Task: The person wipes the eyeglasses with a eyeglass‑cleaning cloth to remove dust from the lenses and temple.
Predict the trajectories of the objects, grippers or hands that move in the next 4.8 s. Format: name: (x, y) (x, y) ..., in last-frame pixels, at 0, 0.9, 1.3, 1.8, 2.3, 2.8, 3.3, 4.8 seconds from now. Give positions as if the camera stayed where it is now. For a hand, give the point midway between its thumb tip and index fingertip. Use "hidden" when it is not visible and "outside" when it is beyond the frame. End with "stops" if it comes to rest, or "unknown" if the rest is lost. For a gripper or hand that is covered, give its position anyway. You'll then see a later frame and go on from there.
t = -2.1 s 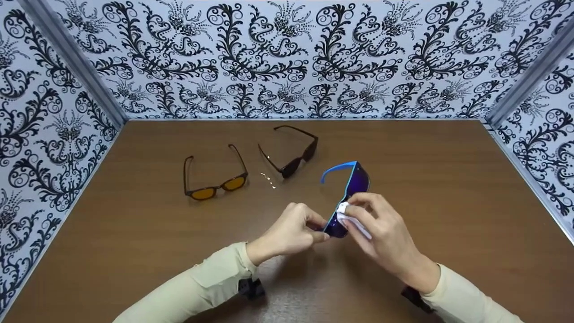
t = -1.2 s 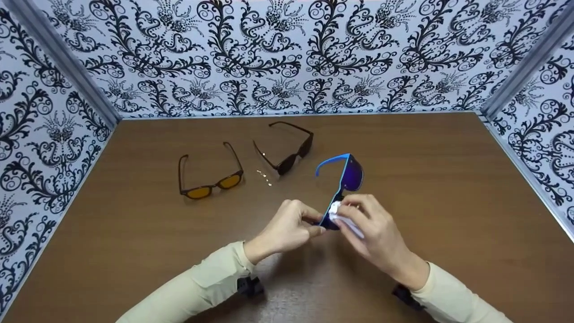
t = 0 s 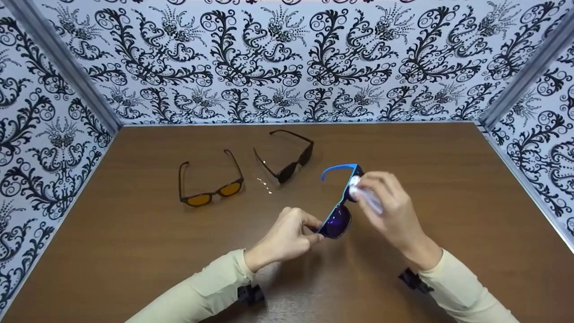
blue-framed sunglasses with purple lenses: (343, 201) (339, 207) (339, 211) (341, 217) (336, 212) (338, 213) (340, 219) (336, 208)
white eyeglass-cleaning cloth: (362, 191) (360, 205) (365, 197) (368, 205) (356, 215) (355, 209) (367, 202) (363, 211)
left hand: (326, 238) (318, 242) (316, 245) (317, 250) (315, 246) (314, 247) (314, 251) (314, 241)
right hand: (358, 191) (359, 204) (362, 198) (367, 205) (355, 215) (355, 210) (366, 202) (364, 213)

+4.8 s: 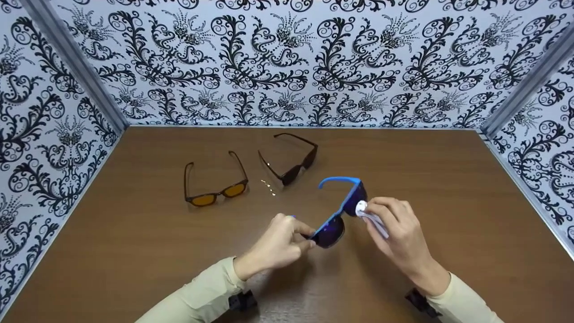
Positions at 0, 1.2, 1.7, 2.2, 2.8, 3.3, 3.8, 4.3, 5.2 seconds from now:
blue-framed sunglasses with purple lenses: (341, 211) (341, 192) (348, 203) stops
white eyeglass-cleaning cloth: (368, 214) (345, 210) (336, 207) (328, 215) (327, 217) (325, 211) (329, 207) (331, 210) (322, 213)
left hand: (319, 243) (320, 225) (322, 231) (318, 230) (325, 227) (326, 229) stops
right hand: (368, 215) (349, 213) (340, 213) (335, 218) (332, 218) (331, 214) (333, 211) (338, 210) (326, 219)

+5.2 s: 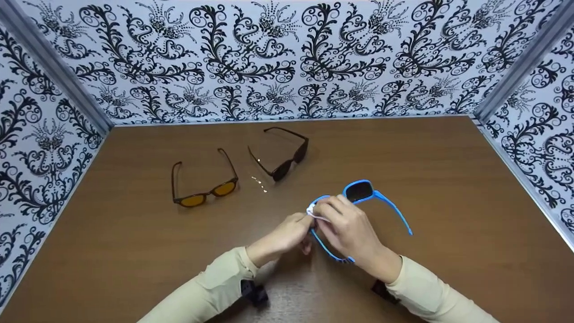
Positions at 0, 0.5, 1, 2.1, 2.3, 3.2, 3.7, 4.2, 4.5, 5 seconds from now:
blue-framed sunglasses with purple lenses: (340, 197) (333, 197) (338, 199) (334, 198) (333, 195) (334, 196) (335, 193) (319, 185) (310, 176) (304, 172)
white eyeglass-cleaning cloth: (313, 210) (333, 200) (349, 184) (356, 182) (343, 183) (353, 183) (355, 187) (346, 195) (378, 183) (392, 183)
left hand: (318, 229) (312, 227) (316, 228) (311, 228) (312, 227) (312, 228) (315, 227) (308, 215) (298, 212) (292, 208)
right hand: (317, 215) (338, 204) (354, 188) (359, 186) (351, 187) (356, 187) (359, 185) (354, 190) (385, 178) (400, 177)

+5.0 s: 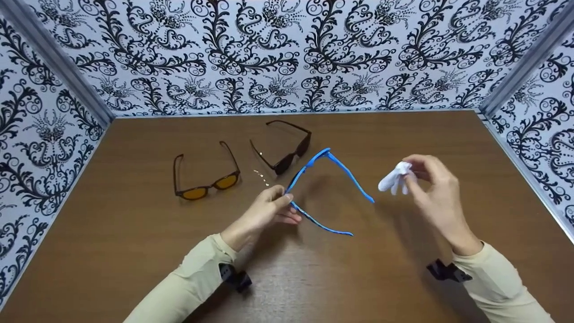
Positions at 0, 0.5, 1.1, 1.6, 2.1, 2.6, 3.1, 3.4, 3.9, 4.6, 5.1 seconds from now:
blue-framed sunglasses with purple lenses: (307, 166) (317, 175) (331, 185) (309, 164) (289, 153) (305, 164) (330, 185) (330, 184) (314, 172) (310, 163) (327, 172)
white eyeglass-cleaning cloth: (396, 178) (370, 189) (367, 180) (365, 184) (362, 197) (361, 197) (355, 189) (355, 190) (359, 207) (332, 225) (320, 211)
left hand: (294, 202) (301, 209) (311, 217) (295, 196) (279, 187) (293, 199) (310, 219) (309, 217) (295, 204) (297, 201) (312, 206)
right hand: (404, 172) (375, 183) (376, 174) (373, 180) (371, 190) (367, 190) (365, 183) (366, 184) (369, 200) (338, 224) (324, 211)

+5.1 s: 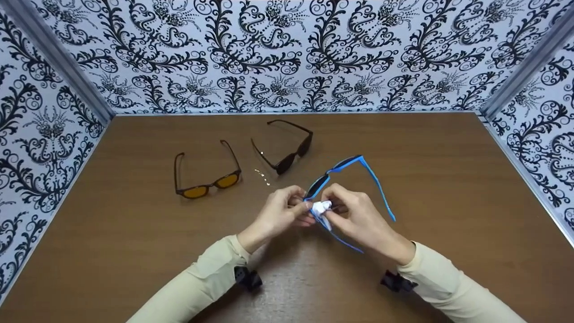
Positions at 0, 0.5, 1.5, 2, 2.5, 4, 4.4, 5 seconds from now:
blue-framed sunglasses with purple lenses: (329, 172) (331, 169) (292, 147) (304, 152) (308, 144) (306, 135) (342, 160) (346, 193)
white eyeglass-cleaning cloth: (321, 211) (323, 209) (343, 223) (322, 213) (316, 197) (373, 196) (376, 200) (375, 212)
left hand: (313, 206) (315, 204) (282, 183) (298, 191) (304, 186) (295, 174) (307, 176) (315, 184)
right hand: (325, 211) (327, 209) (353, 222) (335, 213) (321, 194) (381, 192) (386, 196) (383, 207)

